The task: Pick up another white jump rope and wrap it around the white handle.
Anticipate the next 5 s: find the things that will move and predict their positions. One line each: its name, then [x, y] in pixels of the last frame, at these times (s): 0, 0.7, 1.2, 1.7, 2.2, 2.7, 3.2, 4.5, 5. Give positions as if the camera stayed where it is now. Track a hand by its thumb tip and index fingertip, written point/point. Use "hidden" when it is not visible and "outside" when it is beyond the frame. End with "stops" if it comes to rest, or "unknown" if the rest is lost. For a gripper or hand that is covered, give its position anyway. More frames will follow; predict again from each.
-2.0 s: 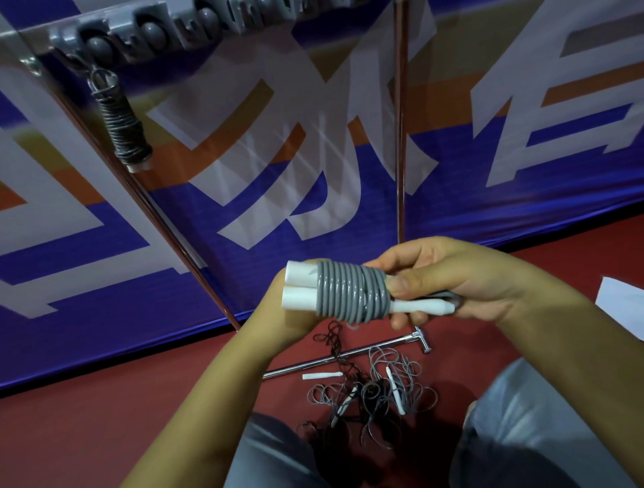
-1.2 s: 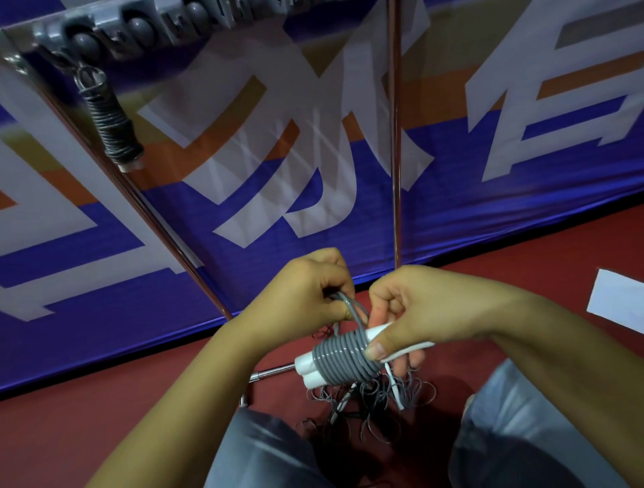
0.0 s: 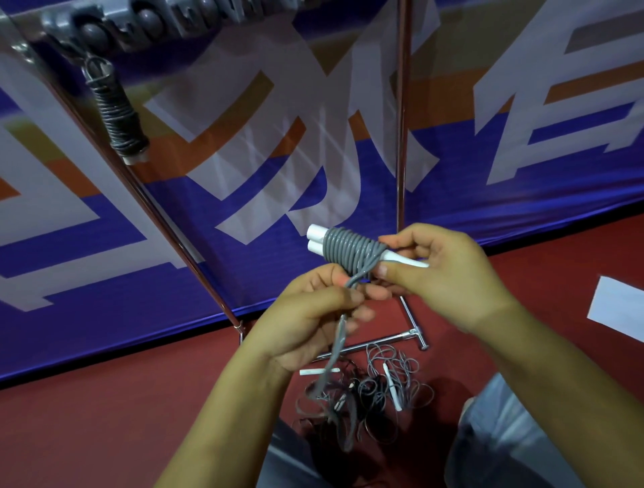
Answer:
gray jump rope with white handles: [360, 253] [359, 257] [358, 256] [352, 246] [354, 244] [356, 244] [372, 319] [353, 279] [348, 278]
left hand: [362, 304]/[355, 296] [366, 306]/[368, 294] [350, 300]/[357, 295] [359, 291]/[359, 293] [369, 301]/[370, 297] [353, 310]/[361, 290] [349, 315]/[348, 306] [358, 283]/[357, 303] [361, 301]/[362, 296]
right hand: [373, 270]/[375, 245] [378, 261]/[371, 251] [382, 254]/[364, 255] [372, 243]/[362, 240] [383, 244]/[365, 238] [391, 246]/[377, 255] [409, 293]/[382, 294] [368, 285]/[380, 279] [369, 289]/[375, 269]

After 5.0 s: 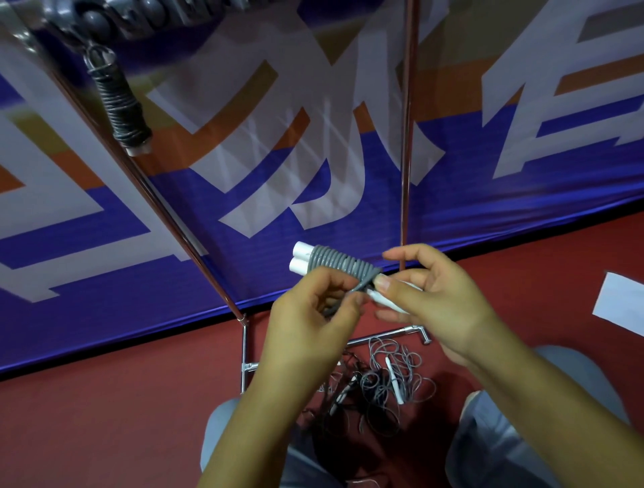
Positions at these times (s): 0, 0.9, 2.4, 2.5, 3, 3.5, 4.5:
gray jump rope with white handles: [352, 271] [343, 239] [323, 282] [322, 281] [322, 275] [327, 264] [334, 250]
left hand: [365, 294]/[366, 289] [369, 272]/[362, 275] [356, 331]/[365, 291] [360, 329]/[364, 289] [359, 316]/[362, 286] [363, 314]/[366, 294] [359, 302]/[369, 278]
right hand: [373, 282]/[380, 261] [376, 249]/[364, 242] [374, 293]/[357, 267] [375, 290]/[356, 265] [358, 273]/[361, 287] [354, 306]/[347, 267] [379, 288]/[351, 274]

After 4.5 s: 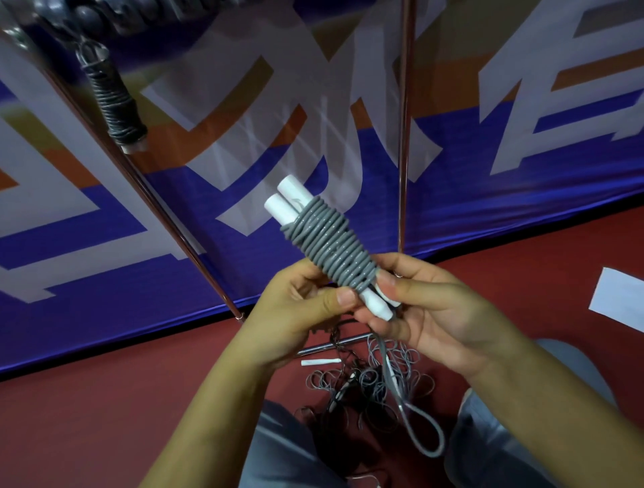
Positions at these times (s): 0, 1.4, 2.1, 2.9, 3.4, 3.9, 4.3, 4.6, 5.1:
gray jump rope with white handles: [332, 247] [322, 243] [331, 232] [340, 244] [358, 237] [348, 221] [334, 221] [336, 223] [327, 226]
left hand: [358, 298]/[368, 274] [352, 299]/[340, 245] [361, 279]/[339, 229] [353, 295]/[329, 267] [349, 277]/[349, 272] [348, 283]/[347, 285] [356, 292]/[361, 287] [344, 288]/[335, 245] [361, 276]/[356, 244]
right hand: [378, 284]/[349, 271] [372, 286]/[357, 276] [366, 277]/[342, 295] [361, 295]/[360, 271] [398, 268]/[374, 271] [392, 258]/[369, 261] [404, 283]/[373, 255] [405, 288]/[372, 267] [378, 268]/[347, 273]

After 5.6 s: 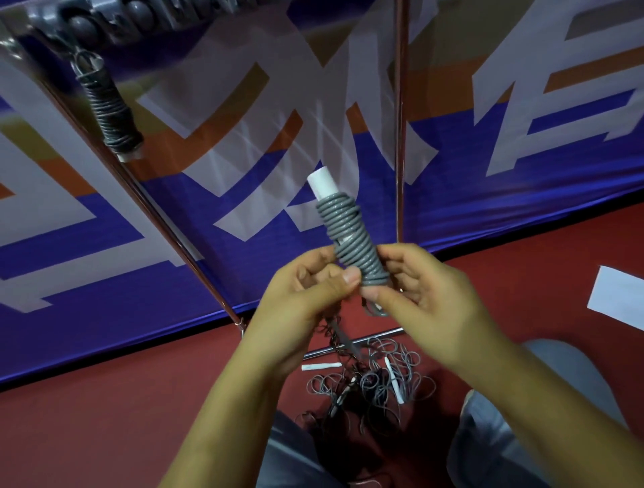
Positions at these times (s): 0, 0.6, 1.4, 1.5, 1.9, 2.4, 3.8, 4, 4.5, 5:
gray jump rope with white handles: [350, 239] [369, 246] [376, 233] [376, 239] [367, 242] [367, 235] [340, 242] [344, 243] [381, 224] [371, 227]
left hand: [364, 276]/[367, 256] [333, 260]/[342, 248] [354, 262]/[367, 278] [354, 282]/[362, 290] [338, 270]/[344, 269] [349, 276]/[335, 278] [369, 279]/[337, 231] [374, 281]/[344, 231] [362, 291]/[369, 289] [344, 274]/[371, 267]
right hand: [355, 291]/[362, 255] [395, 269]/[368, 275] [402, 258]/[381, 259] [400, 265]/[383, 265] [395, 268]/[374, 268] [398, 273]/[378, 260] [368, 300]/[367, 237] [365, 290]/[370, 229] [401, 252]/[394, 223] [410, 240]/[384, 257]

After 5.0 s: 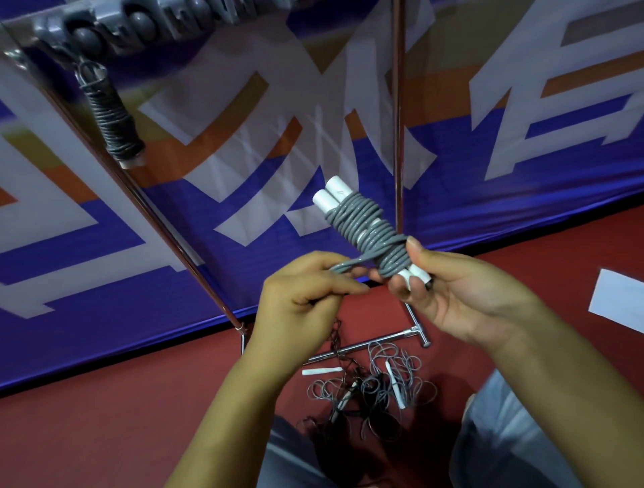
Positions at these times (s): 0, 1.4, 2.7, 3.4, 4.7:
gray jump rope with white handles: [368, 232] [365, 233] [355, 241] [346, 239] [359, 237]
left hand: [342, 279]/[368, 272] [365, 284]/[368, 278] [398, 281]/[374, 249] [376, 269]/[357, 261] [358, 269]/[356, 273]
right hand: [406, 245]/[381, 262] [386, 258]/[382, 235] [401, 252]/[381, 268] [374, 281]/[373, 229] [400, 261]/[376, 270]

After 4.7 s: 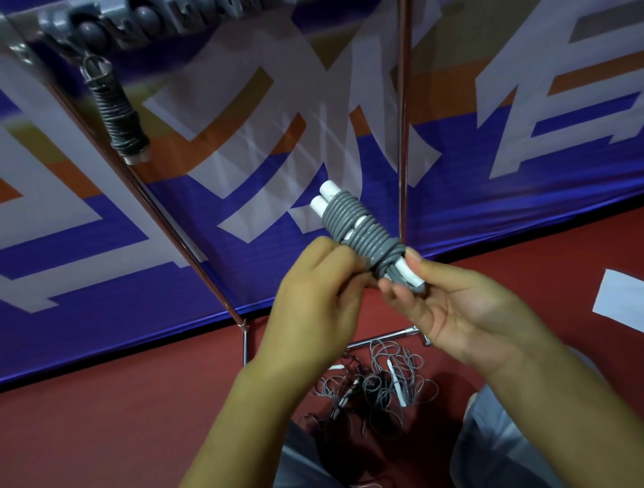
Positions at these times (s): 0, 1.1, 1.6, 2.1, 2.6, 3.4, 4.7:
gray jump rope with white handles: [364, 234] [343, 236] [351, 247] [346, 230] [343, 236] [393, 251] [432, 329]
left hand: [363, 266]/[361, 270] [368, 290]/[371, 296] [375, 303]/[362, 298] [374, 269]/[361, 245] [380, 278]/[350, 242] [394, 300]/[382, 242] [375, 320]/[379, 308]
right hand: [405, 259]/[381, 267] [389, 267]/[369, 239] [397, 275]/[369, 263] [390, 257]/[362, 265] [376, 249]/[379, 256] [387, 242]/[398, 228] [476, 265]/[431, 304]

